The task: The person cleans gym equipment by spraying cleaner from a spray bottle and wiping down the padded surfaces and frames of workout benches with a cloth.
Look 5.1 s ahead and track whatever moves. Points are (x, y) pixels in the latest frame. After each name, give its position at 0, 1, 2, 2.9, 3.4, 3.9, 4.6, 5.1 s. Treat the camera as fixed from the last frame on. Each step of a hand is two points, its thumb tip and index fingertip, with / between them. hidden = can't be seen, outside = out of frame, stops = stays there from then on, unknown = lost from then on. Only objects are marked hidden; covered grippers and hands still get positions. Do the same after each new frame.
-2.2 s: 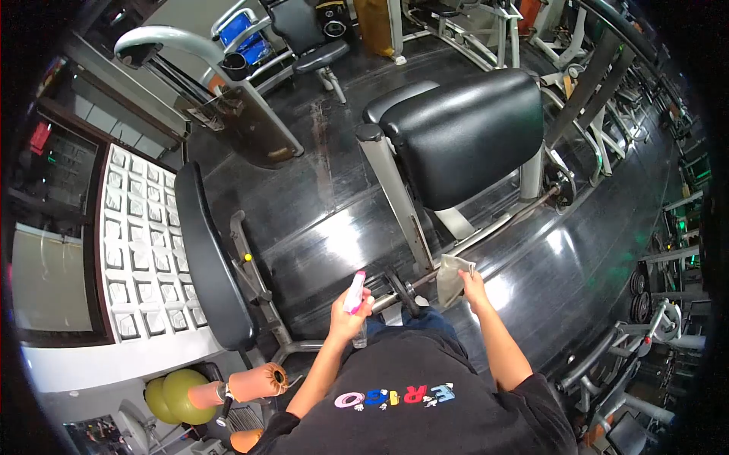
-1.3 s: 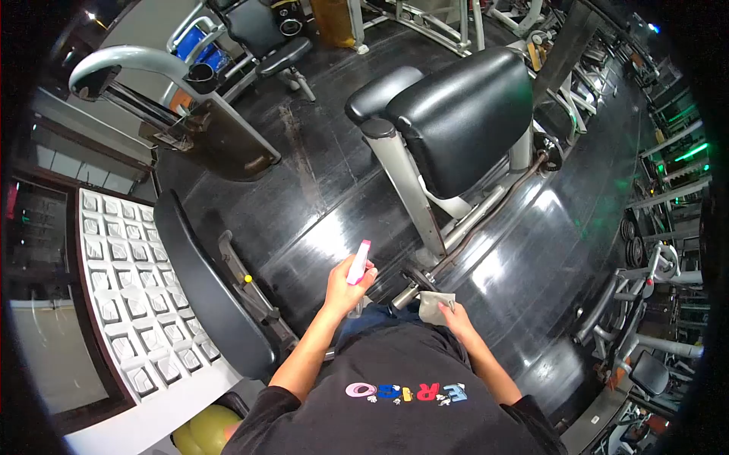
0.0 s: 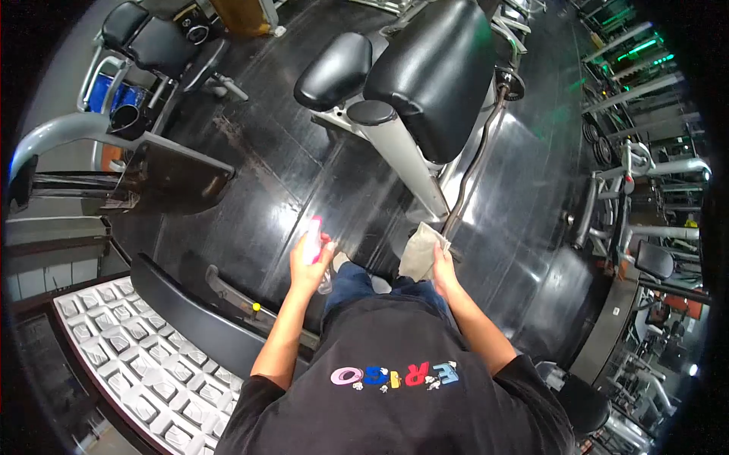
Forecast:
clear spray bottle with pink and white nozzle: (316, 251) (269, 230) (284, 122) (269, 112) (252, 115) (272, 114) (271, 118) (289, 114)
beige cleaning cloth: (420, 253) (423, 229) (409, 136) (374, 134) (332, 180) (419, 192) (363, 114) (427, 158)
left hand: (330, 245)/(325, 238) (283, 227)/(279, 210) (296, 128)/(309, 103) (279, 118)/(298, 101) (262, 118)/(276, 101) (280, 122)/(299, 103) (279, 126)/(287, 119) (295, 123)/(321, 104)
right hand: (435, 245)/(425, 244) (437, 224)/(430, 218) (397, 138)/(412, 122) (358, 128)/(378, 126) (350, 187)/(348, 188) (419, 181)/(416, 174) (382, 130)/(378, 114) (433, 173)/(444, 175)

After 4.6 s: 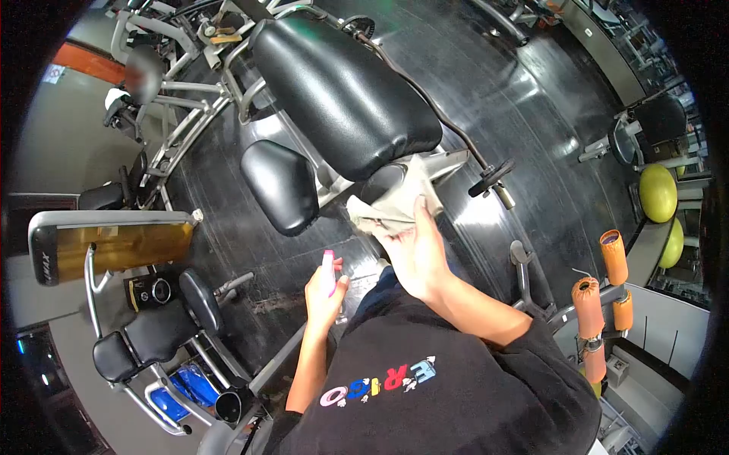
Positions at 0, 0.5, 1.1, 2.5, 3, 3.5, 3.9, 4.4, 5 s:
clear spray bottle with pink and white nozzle: (331, 283) (348, 269) (335, 275) (333, 280) (352, 277) (427, 226) (434, 229) (419, 248) (415, 259)
beige cleaning cloth: (395, 202) (471, 169) (382, 176) (373, 182) (424, 212) (440, 242) (449, 251) (406, 294) (422, 297)
left hand: (344, 279)/(339, 267) (360, 267)/(356, 234) (348, 271)/(344, 253) (344, 270)/(326, 244) (366, 268)/(347, 245) (445, 231)/(432, 221) (452, 237)/(437, 224) (435, 252)/(423, 242) (432, 262)/(414, 253)
right hand: (427, 195)/(398, 187) (497, 177)/(489, 161) (386, 209)/(370, 190) (374, 220)/(368, 214) (428, 207)/(425, 211) (446, 240)/(442, 243) (456, 244)/(451, 247) (410, 289)/(408, 287) (428, 291)/(426, 292)

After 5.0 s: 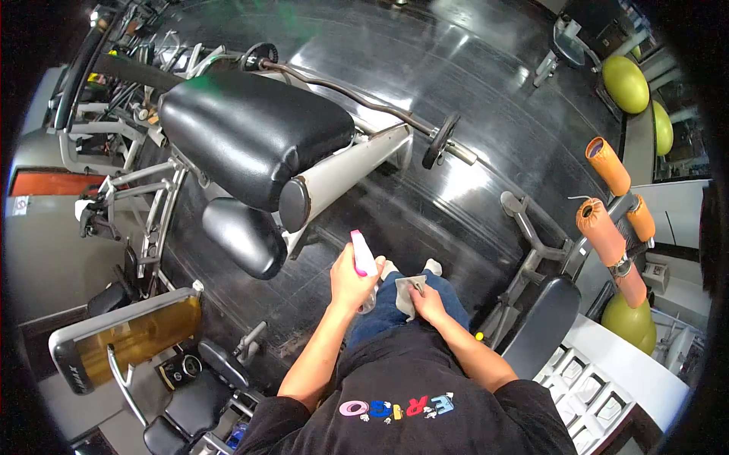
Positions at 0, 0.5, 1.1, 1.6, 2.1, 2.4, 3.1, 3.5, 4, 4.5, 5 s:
clear spray bottle with pink and white nozzle: (364, 264) (374, 240) (382, 214) (409, 194) (394, 220) (360, 219) (327, 211) (319, 214) (303, 248) (314, 239) (320, 215)
beige cleaning cloth: (408, 293) (403, 284) (400, 273) (426, 266) (426, 265) (416, 238) (388, 144) (404, 126) (407, 128) (407, 152) (387, 179)
left hand: (384, 260)/(362, 258) (391, 239)/(368, 235) (398, 209)/(379, 210) (426, 190)/(409, 195) (406, 207)/(399, 216) (370, 208)/(351, 211) (332, 207)/(309, 212) (320, 207)/(304, 219) (283, 240)/(276, 242) (300, 231)/(285, 236) (318, 213)/(303, 216)
right hand: (411, 286)/(413, 287) (404, 279)/(407, 279) (403, 275)/(404, 273) (429, 269)/(431, 270) (429, 266)/(430, 268) (421, 232)/(415, 238) (379, 155)/(386, 142) (394, 131)/(406, 131) (403, 129)/(403, 134) (400, 144)/(384, 148) (401, 178)/(380, 177)

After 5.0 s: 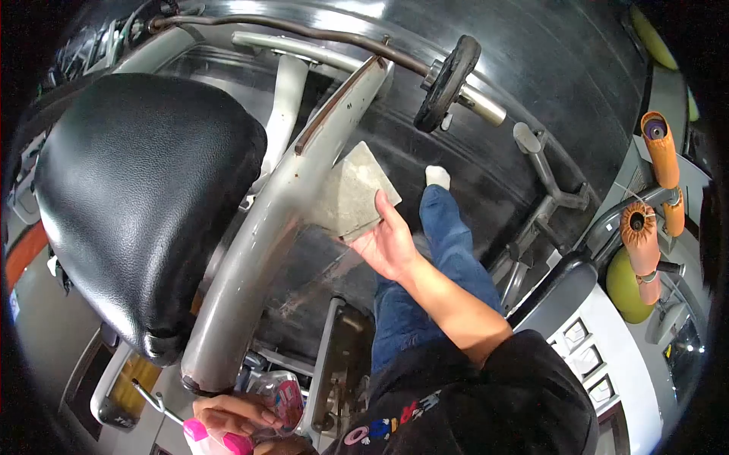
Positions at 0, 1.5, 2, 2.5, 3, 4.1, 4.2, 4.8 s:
clear spray bottle with pink and white nozzle: (251, 416) (343, 283) (293, 330) (294, 335) (299, 324) (266, 419) (261, 414) (203, 389)
beige cleaning cloth: (354, 193) (397, 188) (394, 83) (393, 86) (416, 290) (292, 373) (270, 398) (120, 360)
left hand: outside/(230, 417) (380, 295)/(342, 268) (326, 379)/(314, 328) (329, 385)/(317, 330) (334, 333)/(326, 313) (261, 416)/(236, 400) (256, 412)/(235, 395) (195, 383)/(189, 369)
right hand: (380, 192)/(343, 185) (384, 207)/(382, 171) (388, 78)/(368, 83) (383, 82)/(369, 91) (420, 277)/(418, 278) (291, 385)/(294, 361) (267, 407)/(269, 386) (103, 357)/(116, 341)

